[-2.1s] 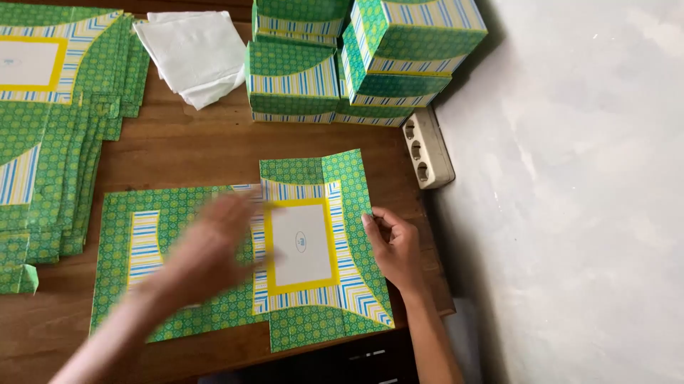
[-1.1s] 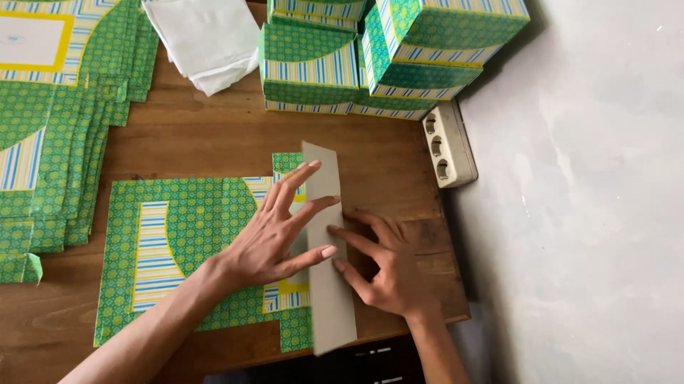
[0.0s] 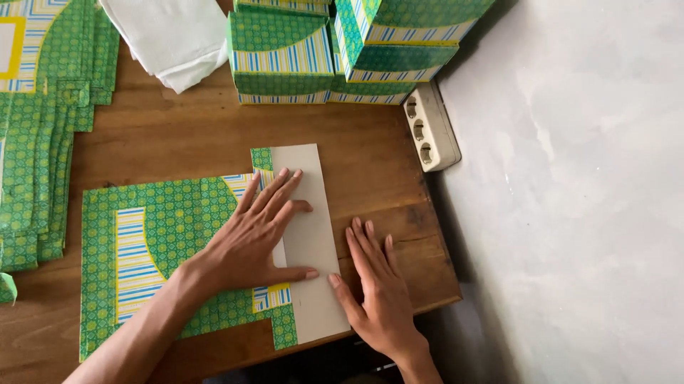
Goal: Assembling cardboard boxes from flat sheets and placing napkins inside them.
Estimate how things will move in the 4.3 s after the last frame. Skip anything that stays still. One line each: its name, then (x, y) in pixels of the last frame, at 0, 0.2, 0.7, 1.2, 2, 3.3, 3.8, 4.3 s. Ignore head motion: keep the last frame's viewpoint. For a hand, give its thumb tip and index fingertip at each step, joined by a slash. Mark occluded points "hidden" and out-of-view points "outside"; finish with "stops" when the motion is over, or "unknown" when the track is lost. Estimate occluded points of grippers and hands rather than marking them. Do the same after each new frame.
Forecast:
left hand: (319, 277)/(308, 209) (319, 277)/(310, 210) (319, 277)/(309, 211) (318, 273)/(308, 209) (317, 275)/(304, 208) (314, 273)/(303, 209) (315, 274)/(303, 203) (283, 220)/(272, 162)
right hand: (332, 275)/(348, 225) (331, 275)/(348, 224) (323, 234)/(341, 182) (324, 212)/(343, 165) (334, 277)/(345, 234) (330, 271)/(335, 225) (319, 196)/(326, 158) (329, 272)/(302, 237)

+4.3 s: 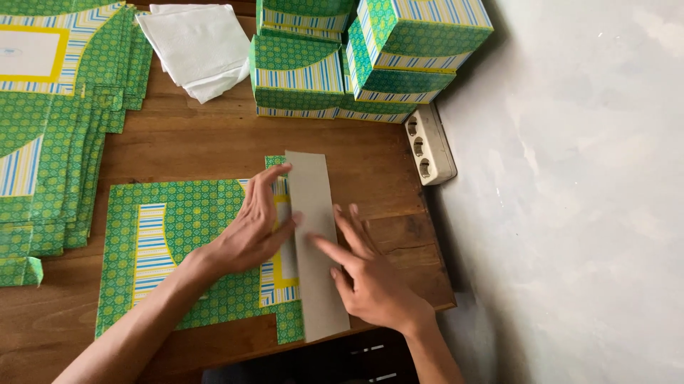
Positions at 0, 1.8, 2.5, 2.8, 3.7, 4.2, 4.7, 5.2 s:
green patterned cardboard box sheet: (237, 250) (220, 241) (296, 200) (288, 199) (273, 212) (276, 221) (276, 215) (275, 212)
left hand: (293, 222)/(288, 169) (1, 279)/(9, 255) (361, 111)/(355, 121) (341, 274)/(330, 236) (325, 304)/(315, 256) (311, 313)/(309, 264) (301, 308)/(321, 282) (319, 308)/(322, 284)
right hand: (334, 271)/(311, 238) (389, 290)/(371, 248) (300, 293)/(294, 301) (304, 294)/(305, 294) (377, 287)/(378, 324) (336, 305)/(329, 285) (334, 305)/(340, 256) (329, 298)/(343, 248)

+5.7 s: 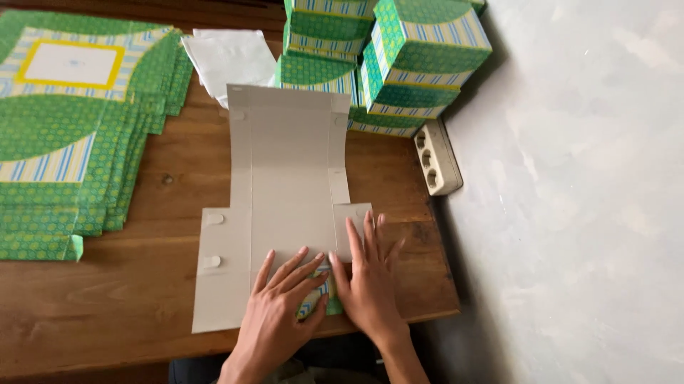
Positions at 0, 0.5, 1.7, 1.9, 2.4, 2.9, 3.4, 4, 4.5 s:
left hand: (326, 297)/(329, 274) (331, 303)/(333, 278) (332, 306)/(332, 277) (332, 307)/(333, 277) (329, 309)/(333, 272) (278, 289)/(291, 268) (207, 335)/(170, 291) (224, 331)/(212, 314) (271, 333)/(272, 299)
right hand: (332, 257)/(348, 218) (337, 302)/(348, 256) (343, 287)/(354, 249) (344, 305)/(356, 261) (334, 263)/(343, 226) (327, 309)/(304, 257) (313, 302)/(290, 256) (308, 301)/(288, 255) (297, 292)/(299, 254)

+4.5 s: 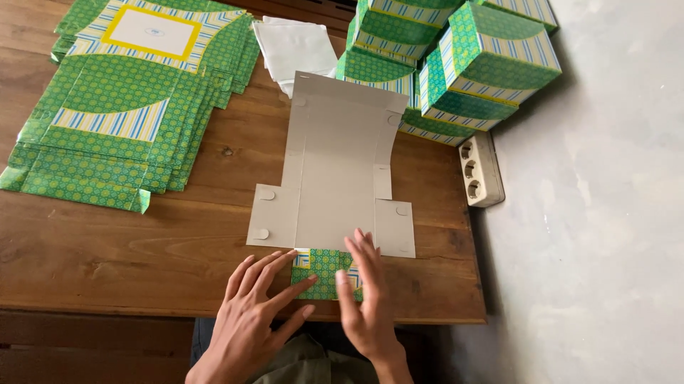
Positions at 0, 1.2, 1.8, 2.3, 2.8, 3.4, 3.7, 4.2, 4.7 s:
green patterned cardboard box sheet: (339, 192) (341, 191) (341, 191) (342, 192) (341, 192) (342, 193) (343, 194) (346, 198) (344, 229)
left hand: (312, 308)/(317, 277) (303, 289)/(303, 220) (300, 247)/(296, 209) (303, 301)/(303, 216) (306, 267)/(301, 215) (303, 281)/(306, 224) (304, 297)/(310, 232) (289, 278)/(311, 256) (303, 317)/(288, 284)
right hand: (342, 273)/(346, 239) (325, 279)/(327, 246) (325, 278)/(327, 247) (326, 279)/(327, 246) (326, 279)/(328, 246) (326, 279)/(329, 246) (327, 279)/(330, 247) (390, 286)/(374, 244) (387, 317)/(377, 297)

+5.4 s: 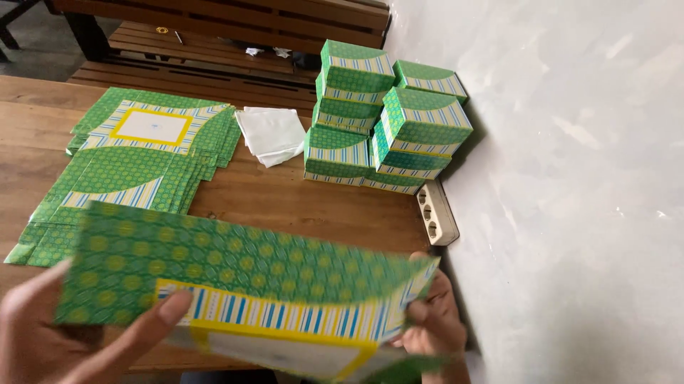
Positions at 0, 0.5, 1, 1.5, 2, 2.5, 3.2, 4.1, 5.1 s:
green patterned cardboard box sheet: (256, 304) (266, 283) (263, 284) (279, 281) (268, 270) (271, 278) (274, 261) (280, 259) (273, 277)
left hand: (185, 301)/(169, 280) (269, 180)/(253, 160) (318, 209)/(331, 182) (362, 289)/(357, 250) (339, 288)/(354, 257) (344, 285)/(349, 257) (338, 305)/(339, 275) (264, 354)/(276, 335) (339, 225)/(338, 199)
right hand: (414, 309)/(410, 261) (391, 266)/(367, 258) (373, 302)/(378, 277) (393, 308)/(395, 274) (371, 281)/(376, 284) (366, 291)/(358, 274) (336, 336)/(335, 330) (361, 348)/(354, 289) (373, 295)/(372, 298)

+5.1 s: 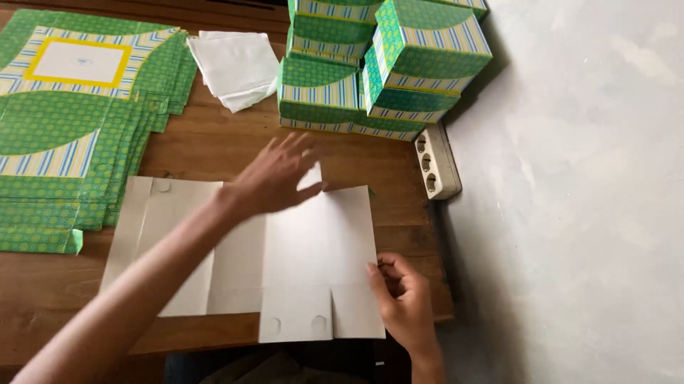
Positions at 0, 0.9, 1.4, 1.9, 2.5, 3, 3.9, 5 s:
green patterned cardboard box sheet: (251, 251) (229, 278) (219, 274) (220, 272) (264, 256) (263, 251) (260, 250) (265, 250)
left hand: (327, 185)/(326, 153) (289, 197)/(289, 185) (300, 275)/(295, 229) (289, 279)/(284, 236) (306, 293)/(326, 282) (289, 290)/(315, 278) (309, 290)/(310, 281) (311, 293)/(310, 283)
right hand: (368, 268)/(367, 269) (302, 316)/(300, 283) (306, 350)/(298, 317) (305, 274)/(303, 239) (350, 283)/(338, 260) (342, 290)/(335, 273) (329, 251)/(349, 211) (355, 315)/(347, 277)

